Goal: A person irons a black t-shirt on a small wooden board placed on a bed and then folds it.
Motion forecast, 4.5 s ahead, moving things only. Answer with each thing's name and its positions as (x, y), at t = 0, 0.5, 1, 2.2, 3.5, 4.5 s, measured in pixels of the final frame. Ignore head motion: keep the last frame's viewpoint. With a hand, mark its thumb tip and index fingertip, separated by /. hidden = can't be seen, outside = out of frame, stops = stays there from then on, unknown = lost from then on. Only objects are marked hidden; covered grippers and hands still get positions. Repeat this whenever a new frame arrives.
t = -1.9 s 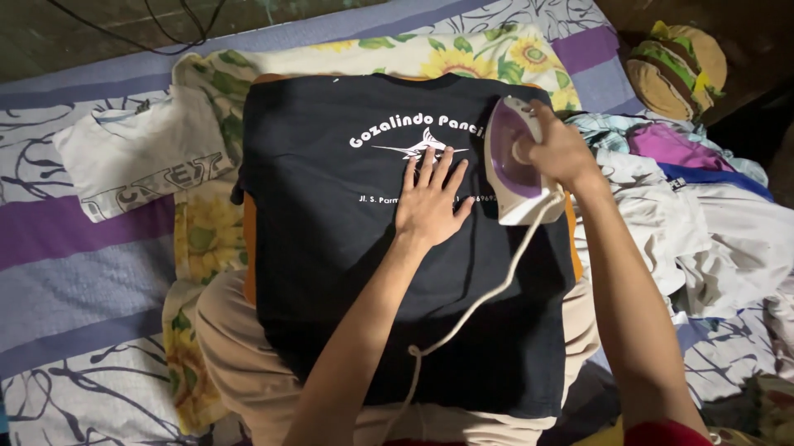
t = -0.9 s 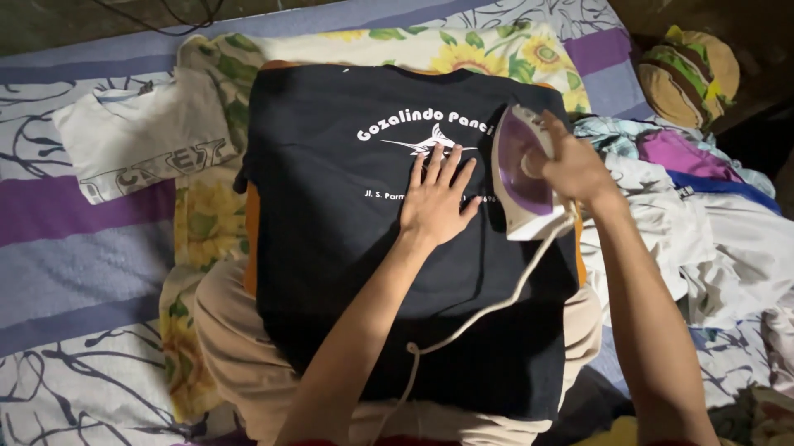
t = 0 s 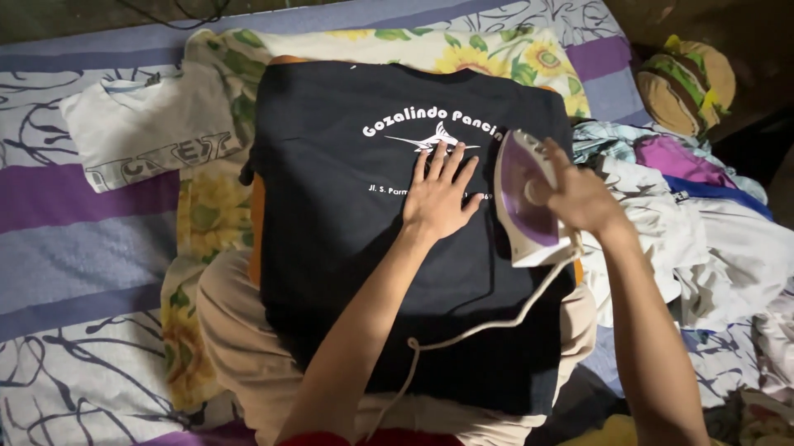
purple and white iron: (531, 201) (525, 185) (521, 160) (527, 226) (513, 228) (507, 141)
left hand: (481, 196)/(475, 159) (481, 196)/(474, 159) (480, 197)/(475, 159) (481, 197)/(475, 160) (449, 197)/(445, 162) (448, 194)/(443, 156)
right hand: (524, 187)/(538, 145) (513, 166)/(530, 128) (508, 140)/(525, 104) (520, 209)/(528, 171) (513, 219)/(506, 172) (510, 114)/(521, 77)

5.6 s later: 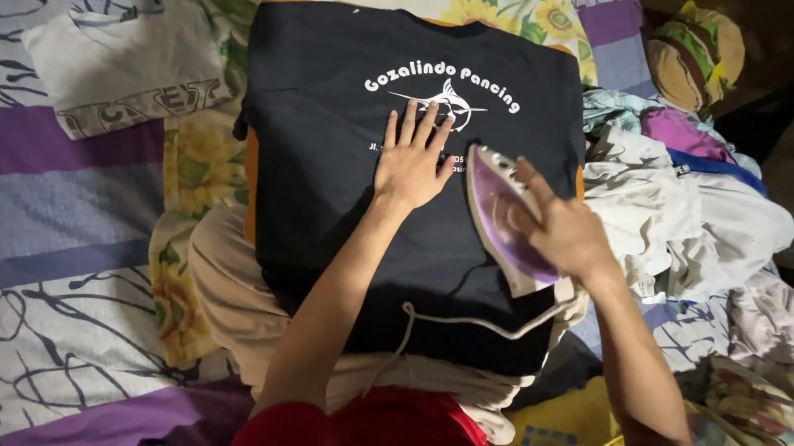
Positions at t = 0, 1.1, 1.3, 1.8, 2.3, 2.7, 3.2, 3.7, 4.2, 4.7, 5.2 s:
purple and white iron: (511, 223) (499, 234) (499, 233) (499, 206) (497, 205) (497, 200) (492, 196) (479, 201) (477, 185) (504, 162) (509, 157)
left hand: (455, 159)/(451, 119) (449, 152)/(452, 117) (412, 153)/(411, 120) (374, 165)/(362, 125) stops
right hand: (509, 212)/(514, 168) (500, 222)/(501, 173) (503, 222)/(503, 175) (500, 192)/(505, 146) (496, 188)/(502, 143) (495, 184)/(498, 140) (495, 186)/(495, 142) (477, 194)/(460, 148) (477, 174)/(472, 132) (501, 144)/(504, 107) (506, 142)/(509, 103)

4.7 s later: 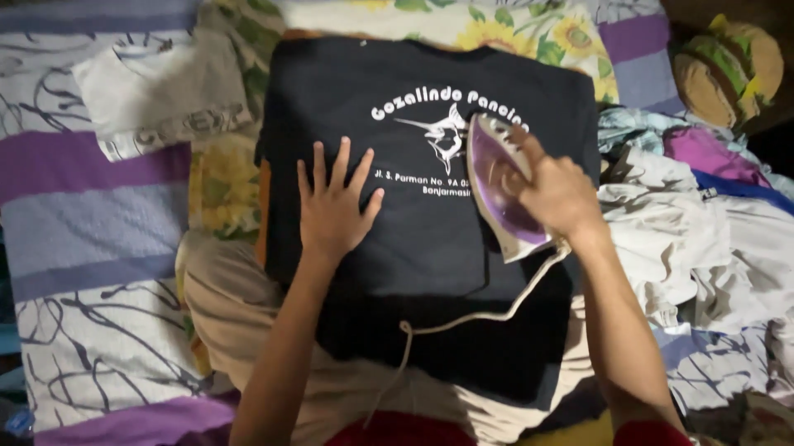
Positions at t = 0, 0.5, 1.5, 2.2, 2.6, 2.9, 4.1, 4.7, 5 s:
purple and white iron: (509, 188) (513, 183) (492, 168) (489, 163) (482, 218) (475, 224) (443, 205) (449, 163) (448, 192)
right hand: (505, 171)/(509, 133) (510, 168)/(514, 129) (490, 149)/(493, 112) (485, 149)/(486, 114) (485, 209)/(476, 163) (474, 214)/(456, 171) (439, 194)/(445, 163) (445, 145)/(450, 106) (447, 182)/(447, 144)

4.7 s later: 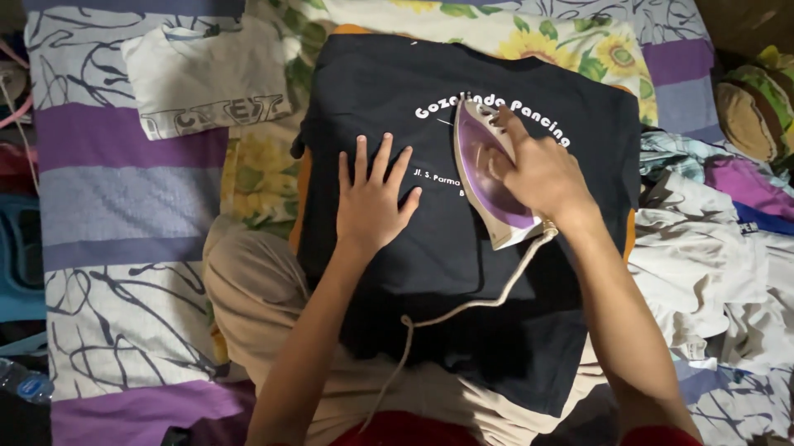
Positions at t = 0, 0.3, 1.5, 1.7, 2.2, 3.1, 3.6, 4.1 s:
purple and white iron: (494, 173) (492, 203) (595, 241) (593, 239) (593, 239) (590, 235) (588, 236) (520, 236)
small black rectangular device: (177, 437) (177, 437) hidden hidden hidden (258, 167) hidden hidden
left hand: (417, 189)/(409, 148) (417, 189)/(409, 148) (296, 235)/(295, 230) unknown
right hand: (493, 156)/(500, 116) (494, 193)/(494, 154) (601, 228)/(618, 185) (599, 225)/(617, 185) (600, 222)/(617, 185) (597, 221)/(614, 181) (596, 218)/(610, 178) (521, 224)/(514, 178)

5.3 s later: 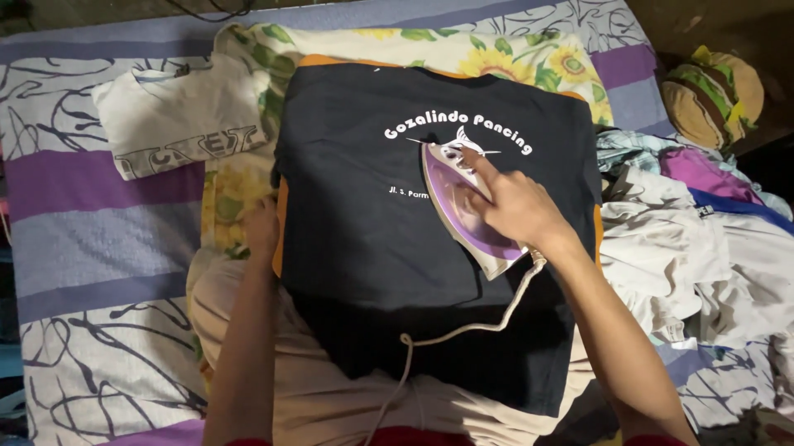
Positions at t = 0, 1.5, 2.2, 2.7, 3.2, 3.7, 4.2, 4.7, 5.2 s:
purple and white iron: (470, 208) (472, 210) (438, 163) (441, 177) (433, 162) (393, 163) (391, 131) (365, 204) (394, 215)
left hand: (267, 208)/(268, 207) (313, 129)/(286, 145) (302, 131)/(275, 147) (276, 150)/(264, 150) (275, 141)/(267, 153) (300, 132)/(286, 153) (299, 132)/(287, 158) (300, 132)/(283, 155) (298, 132)/(281, 155)
right hand: (470, 196)/(462, 157) (472, 193)/(464, 157) (434, 142)/(427, 109) (440, 164)/(429, 120) (434, 141)/(425, 101) (387, 138)/(367, 101) (381, 101)/(388, 61) (349, 193)/(337, 154) (385, 203)/(374, 163)

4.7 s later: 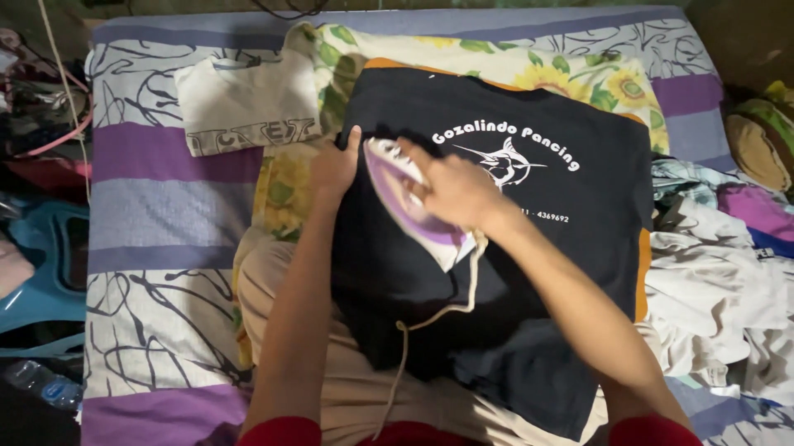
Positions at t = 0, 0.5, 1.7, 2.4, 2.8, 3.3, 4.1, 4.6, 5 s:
purple and white iron: (418, 202) (443, 216) (561, 261) (587, 259) (484, 261) (415, 239) (431, 185) (438, 241) (489, 262)
right hand: (406, 189)/(397, 151) (437, 203)/(430, 164) (561, 255)/(556, 211) (595, 244)/(597, 200) (487, 255)/(474, 209) (412, 234)/(394, 194) (424, 175)/(410, 134) (438, 233)/(417, 190) (495, 260)/(481, 213)

